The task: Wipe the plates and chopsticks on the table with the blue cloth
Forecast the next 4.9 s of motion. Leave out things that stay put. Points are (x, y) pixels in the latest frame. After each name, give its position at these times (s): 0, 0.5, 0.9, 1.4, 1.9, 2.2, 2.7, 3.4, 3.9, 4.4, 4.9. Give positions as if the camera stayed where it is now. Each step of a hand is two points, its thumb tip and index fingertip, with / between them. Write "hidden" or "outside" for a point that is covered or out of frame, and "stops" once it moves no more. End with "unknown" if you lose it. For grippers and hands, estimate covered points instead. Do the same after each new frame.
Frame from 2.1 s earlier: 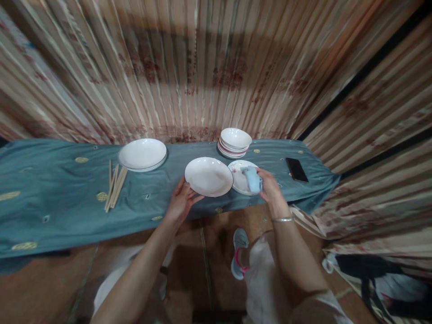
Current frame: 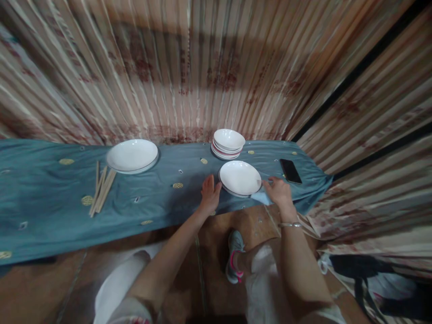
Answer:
white plate with dark rim: (132, 155) (132, 155) (132, 155) (134, 157) (136, 160) (144, 168) (167, 190) (175, 188) stops
light blue cloth: (262, 197) (217, 206) (165, 185) (157, 176) (161, 178) (174, 193) (176, 193) (180, 194) (163, 185) (183, 174) (191, 189)
left hand: (221, 183)/(216, 175) (177, 187)/(174, 179) (145, 186)/(143, 180) (127, 190)/(127, 186) (127, 187)/(130, 184) (132, 185)/(134, 185) (157, 200)/(158, 199) (159, 192)/(157, 184) (162, 191)/(157, 181) stops
right hand: (262, 181)/(266, 180) (214, 188)/(210, 187) (156, 171)/(161, 181) (152, 165)/(157, 165) (159, 167)/(159, 172) (170, 178)/(171, 185) unknown

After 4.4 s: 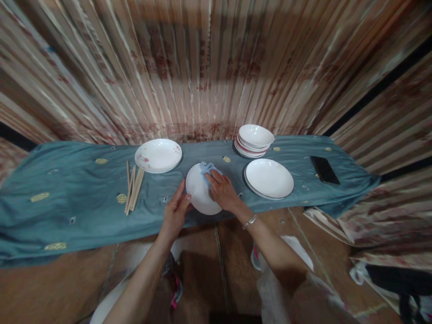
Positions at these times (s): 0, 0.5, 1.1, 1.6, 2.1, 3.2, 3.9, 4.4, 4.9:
white plate with dark rim: (206, 188) (206, 188) (208, 185) (213, 184) (214, 186) (213, 187) (214, 185) (216, 188) (215, 190)
light blue cloth: (208, 173) (217, 188) (206, 205) (199, 189) (202, 175) (219, 177) (202, 189) (208, 179) (220, 172)
left hand: (193, 194)/(185, 182) (193, 192)/(185, 180) (193, 190)/(186, 179) (197, 191)/(190, 178) (201, 192)/(193, 179) (201, 192)/(193, 180) (201, 192)/(193, 179) (202, 195)/(197, 179) (203, 196)/(196, 180)
right hand: (212, 187)/(204, 175) (225, 198)/(215, 195) (214, 213)/(202, 206) (201, 197)/(194, 182) (203, 178)/(201, 164) (224, 191)/(216, 178) (209, 203)/(199, 192) (211, 189)/(205, 175) (223, 183)/(217, 170)

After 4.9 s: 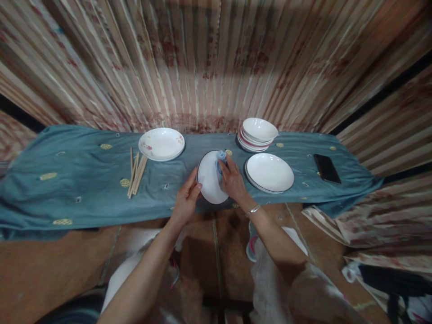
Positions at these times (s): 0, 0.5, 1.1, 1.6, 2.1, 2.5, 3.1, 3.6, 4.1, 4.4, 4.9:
light blue cloth: (221, 163) (224, 181) (218, 192) (207, 196) (205, 171) (206, 166) (224, 165) (227, 180) (221, 190) (217, 197) (218, 197)
left hand: (203, 183)/(197, 169) (203, 181)/(195, 169) (204, 181)/(196, 169) (204, 180)/(198, 169) (205, 181)/(201, 170) (208, 183)/(201, 170) (207, 183)/(199, 171) (207, 182)/(198, 170) (207, 182)/(197, 170) (206, 183)/(195, 171) (198, 185)/(186, 174)
right hand: (223, 174)/(218, 161) (229, 192)/(223, 182) (224, 205)/(215, 195) (213, 205)/(203, 190) (208, 186)/(201, 170) (210, 176)/(205, 159) (225, 177)/(222, 164) (231, 189)/(225, 179) (222, 203)/(217, 192) (217, 210)/(211, 198) (222, 202)/(213, 201)

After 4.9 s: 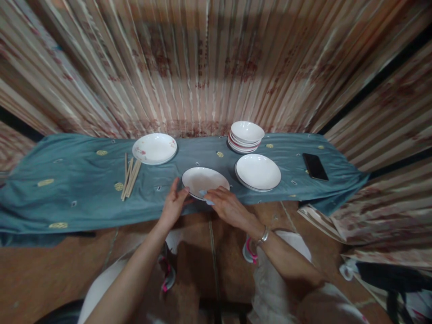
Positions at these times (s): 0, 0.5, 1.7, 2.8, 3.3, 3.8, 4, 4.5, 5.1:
white plate with dark rim: (206, 184) (205, 182) (198, 172) (191, 174) (186, 175) (183, 179) (183, 179) (184, 181) (185, 174)
light blue cloth: (207, 197) (209, 194) (185, 167) (206, 158) (207, 163) (203, 173) (202, 179) (191, 189) (177, 189)
left hand: (188, 186)/(178, 177) (201, 196)/(203, 187) (187, 180)/(186, 178) (181, 179)/(180, 177) (172, 178)/(174, 175) (169, 181)/(171, 174) (170, 180)/(171, 174) (169, 182)/(173, 175) (158, 175)/(173, 175)
right hand: (211, 202)/(203, 201) (207, 198)/(202, 195) (184, 188)/(179, 168) (203, 167)/(206, 151) (206, 169)/(208, 158) (200, 180)/(204, 168) (198, 188)/(202, 174) (186, 209)/(190, 187) (182, 208)/(170, 196)

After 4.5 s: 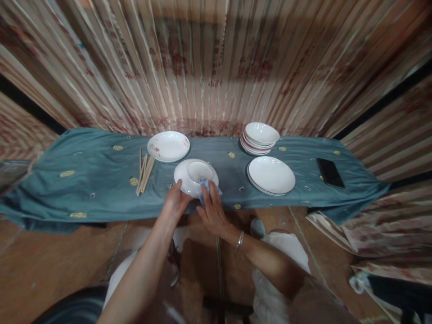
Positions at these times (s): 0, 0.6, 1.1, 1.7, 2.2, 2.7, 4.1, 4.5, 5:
white plate with dark rim: (196, 179) (199, 172) (210, 169) (214, 172) (214, 172) (210, 172) (199, 177) stops
light blue cloth: (205, 188) (190, 187) (196, 175) (215, 156) (227, 153) (229, 159) (210, 183) (203, 185) (198, 184)
left hand: (182, 179)/(185, 173) (173, 172)/(188, 173) (180, 171)/(197, 172) (201, 174)/(203, 172) (199, 173)/(201, 172) (191, 171)/(197, 171) (181, 178)/(188, 172) (181, 179)/(188, 173) (185, 179)/(190, 172)
right hand: (198, 207)/(203, 186) (195, 206)/(183, 193) (196, 191)/(185, 178) (212, 172)/(208, 154) (228, 163)/(227, 147) (230, 164)/(230, 154) (208, 195)/(211, 177) (206, 201)/(198, 184) (203, 199)/(194, 184)

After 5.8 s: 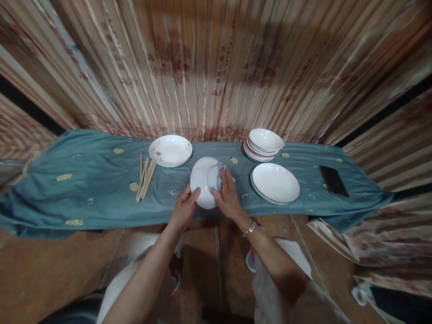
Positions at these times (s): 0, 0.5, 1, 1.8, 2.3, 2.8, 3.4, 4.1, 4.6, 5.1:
white plate with dark rim: (208, 183) (206, 182) (211, 180) (211, 182) (210, 182) (207, 182) (206, 182) (215, 179) (219, 182) (219, 182)
light blue cloth: (220, 176) (217, 194) (206, 190) (220, 167) (227, 176) (224, 189) (212, 197) (210, 181) (222, 160) (229, 158)
left hand: (203, 188)/(202, 178) (200, 185)/(199, 177) (205, 188)/(206, 180) (209, 191)/(210, 182) (206, 188)/(206, 179) (201, 185)/(200, 178) (200, 184)/(199, 177) (211, 190)/(211, 182) (217, 195)/(219, 188) (217, 195)/(219, 188)
right hand: (213, 191)/(222, 169) (212, 212)/(218, 187) (201, 213)/(203, 188) (219, 178)/(220, 161) (226, 184)/(225, 172) (217, 202)/(226, 183) (203, 220)/(209, 196) (205, 200)/(206, 176) (221, 176)/(220, 155) (231, 168)/(228, 155)

